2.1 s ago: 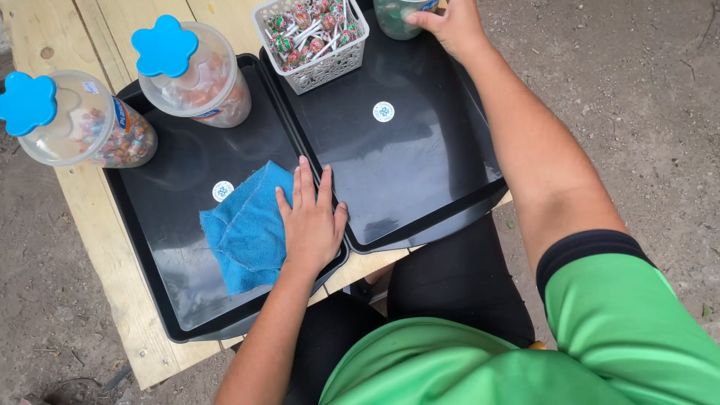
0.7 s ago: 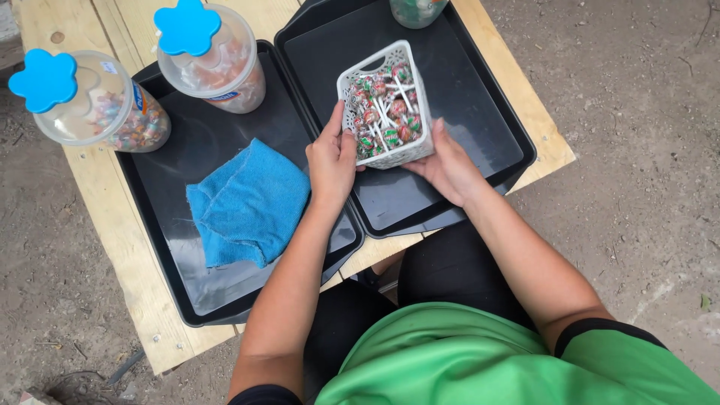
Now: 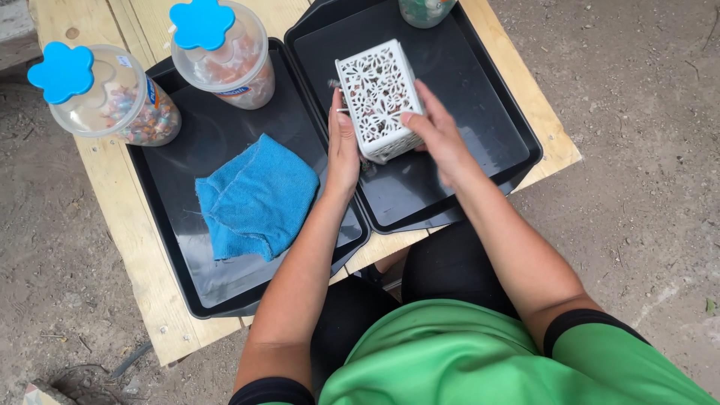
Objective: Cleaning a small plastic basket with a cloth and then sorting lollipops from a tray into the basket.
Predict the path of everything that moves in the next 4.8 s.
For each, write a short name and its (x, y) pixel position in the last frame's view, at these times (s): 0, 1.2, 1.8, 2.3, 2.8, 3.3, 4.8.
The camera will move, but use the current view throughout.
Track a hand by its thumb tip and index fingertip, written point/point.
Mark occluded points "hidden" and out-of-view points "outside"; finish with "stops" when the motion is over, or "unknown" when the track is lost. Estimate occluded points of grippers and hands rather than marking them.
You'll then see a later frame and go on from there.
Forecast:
white plastic basket: (379, 101) (353, 70) (398, 98) (384, 62) (415, 66) (432, 142) (377, 83)
blue cloth: (255, 199) (255, 199) (246, 198) (315, 137) (422, 124) (494, 65) (435, 146)
left hand: (341, 115)/(335, 87) (322, 113)/(326, 88) (371, 136)/(369, 99) (393, 143)/(382, 102) (417, 163)/(414, 121) (410, 182)/(413, 168) (363, 126)/(347, 88)
right hand: (399, 114)/(412, 80) (385, 170)/(442, 70) (258, 240)/(251, 200) (324, 158)/(333, 110) (396, 160)/(398, 131) (494, 60)/(486, 61) (439, 167)/(432, 149)

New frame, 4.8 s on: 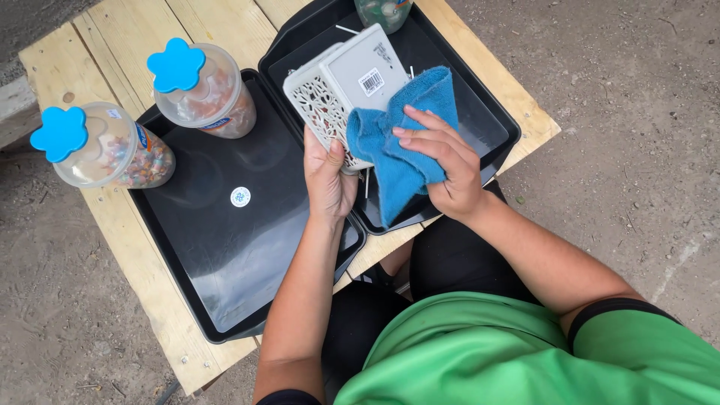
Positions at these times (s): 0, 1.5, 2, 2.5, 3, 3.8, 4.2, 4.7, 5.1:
white plastic basket: (347, 92) (393, 108) (367, 104) (409, 138) (382, 132) (388, 111) (410, 143) (400, 139) (413, 141)
blue cloth: (403, 141) (442, 142) (448, 125) (484, 83) (429, 54) (420, 156) (403, 113) (422, 109) (438, 186)
left hand: (335, 134)/(315, 102) (375, 170)/(359, 160) (397, 152)/(409, 127) (375, 168)/(342, 97) (397, 167)/(325, 108) (361, 154)/(333, 96) (386, 174)/(347, 95) (399, 185)/(343, 100) (397, 184)/(354, 104)
right hand: (407, 158)/(397, 143) (445, 127)/(432, 118) (377, 167)/(437, 122) (438, 96)/(477, 57) (438, 109)/(427, 71) (440, 143)/(407, 122) (392, 157)/(371, 127) (411, 155)/(404, 141) (453, 193)/(423, 201)

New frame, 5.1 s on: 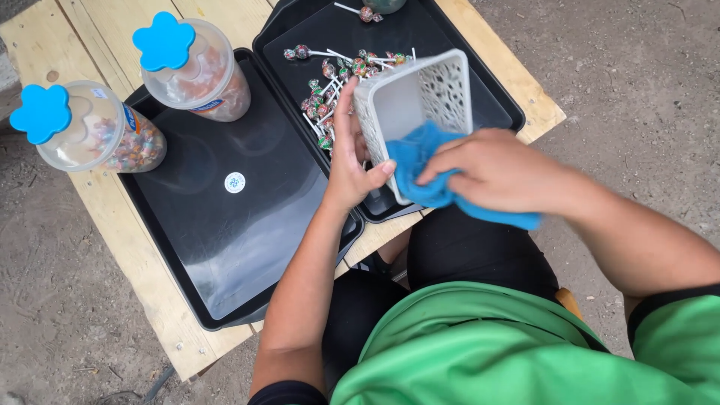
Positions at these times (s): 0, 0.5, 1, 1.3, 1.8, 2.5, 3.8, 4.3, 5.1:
white plastic basket: (414, 121) (424, 125) (348, 87) (373, 80) (343, 140) (332, 139) (441, 89) (441, 76) (447, 88)
blue cloth: (439, 169) (377, 112) (509, 53) (378, 140) (427, 54) (375, 51) (510, 79) (489, 86) (247, 193)
left hand: (396, 166)/(352, 81) (376, 159)/(344, 85) (309, 122)/(328, 95) (351, 116)/(343, 85) (338, 118)/(326, 91) (339, 117)/(323, 93) (407, 99)/(382, 61) (469, 120)/(419, 60) (331, 144)/(335, 122)
right hand: (454, 177)/(422, 184) (389, 150)/(381, 96) (496, 112)/(496, 114) (382, 181)/(380, 161) (424, 95)/(416, 74) (385, 111)/(392, 65) (516, 76)/(525, 52) (539, 99)/(504, 62) (475, 104)/(472, 55)

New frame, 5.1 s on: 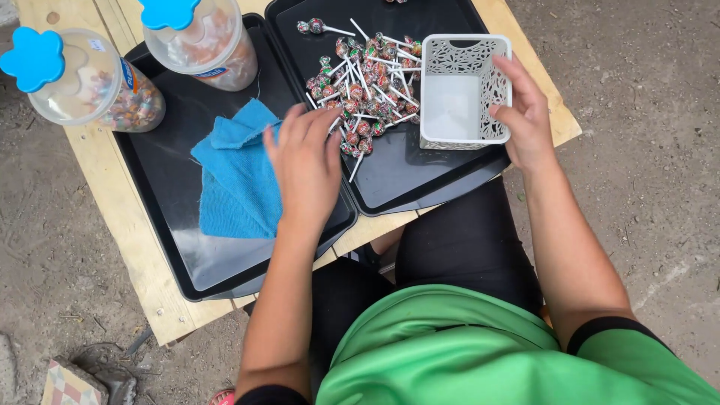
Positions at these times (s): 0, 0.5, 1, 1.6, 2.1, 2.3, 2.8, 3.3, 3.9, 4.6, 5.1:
wrapped lollipop: hidden hidden hidden hidden hidden hidden hidden hidden hidden (412, 89) (443, 130)
left hand: (334, 136)/(341, 113) (358, 108)/(355, 85) (361, 116)/(363, 95) (401, 97)/(431, 87) (385, 87)/(379, 58) (387, 96)/(377, 71) (422, 80)/(445, 61) (397, 115)/(404, 105) (394, 101)/(404, 95) (422, 88)/(423, 77) (366, 94)/(379, 55)
right hand: (491, 112)/(496, 60) (498, 138)/(493, 80) (499, 141)/(491, 87) stops

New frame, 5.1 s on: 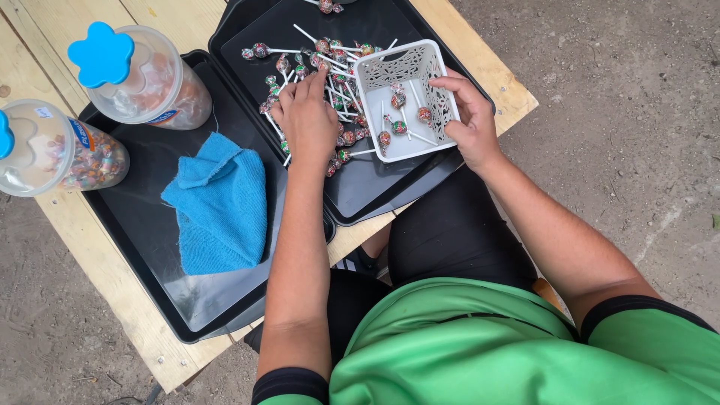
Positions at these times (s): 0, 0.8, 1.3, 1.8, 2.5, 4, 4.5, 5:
white plastic basket: (406, 101) (404, 100) (407, 101) (407, 101) (409, 101) (373, 111) stops
wrapped lollipop: (319, 63) (318, 76) (403, 117) stops
wrapped lollipop: hidden hidden hidden hidden hidden hidden (378, 139) (388, 86)
left hand: (319, 108)/(324, 69) (325, 86)/(322, 66) (337, 110)/(328, 94) (347, 116)/(334, 114) (364, 99)/(378, 101) (290, 121)/(282, 111) (292, 130)/(294, 107) (325, 137)/(331, 119)
right hand: (450, 129)/(432, 85) (451, 130)/(432, 86) (450, 130)/(431, 86) (451, 130)/(432, 86) (450, 130)/(432, 86) (340, 171)/(337, 172) (387, 144)/(378, 135) (337, 192)/(327, 185)

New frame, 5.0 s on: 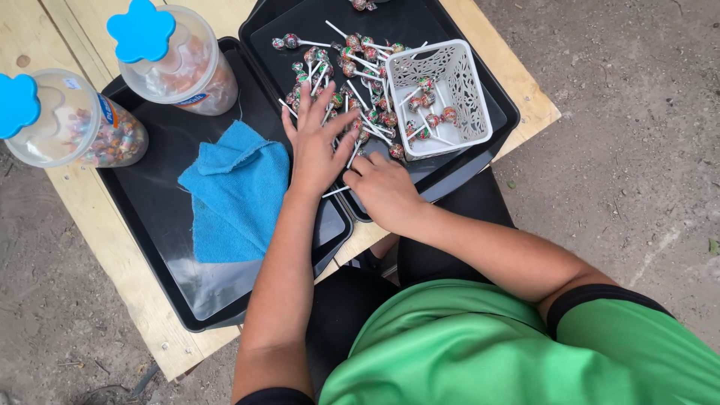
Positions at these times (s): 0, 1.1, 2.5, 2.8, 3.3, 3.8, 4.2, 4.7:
wrapped lollipop: hidden hidden hidden hidden hidden (408, 59) (401, 89) (401, 89)
left hand: (352, 132)/(360, 114) (341, 125)/(328, 90) (360, 141)/(353, 115) (340, 129)/(346, 123) (337, 130)/(330, 103) (354, 138)/(339, 101) (325, 127)/(331, 101) (335, 136)/(333, 109)
right hand: (358, 187)/(349, 180) (362, 126)/(337, 106) (437, 106)/(435, 83) (359, 169)/(338, 146) (360, 142)/(350, 126) (409, 69)/(404, 37) (358, 155)/(337, 126) (368, 138)/(339, 119)

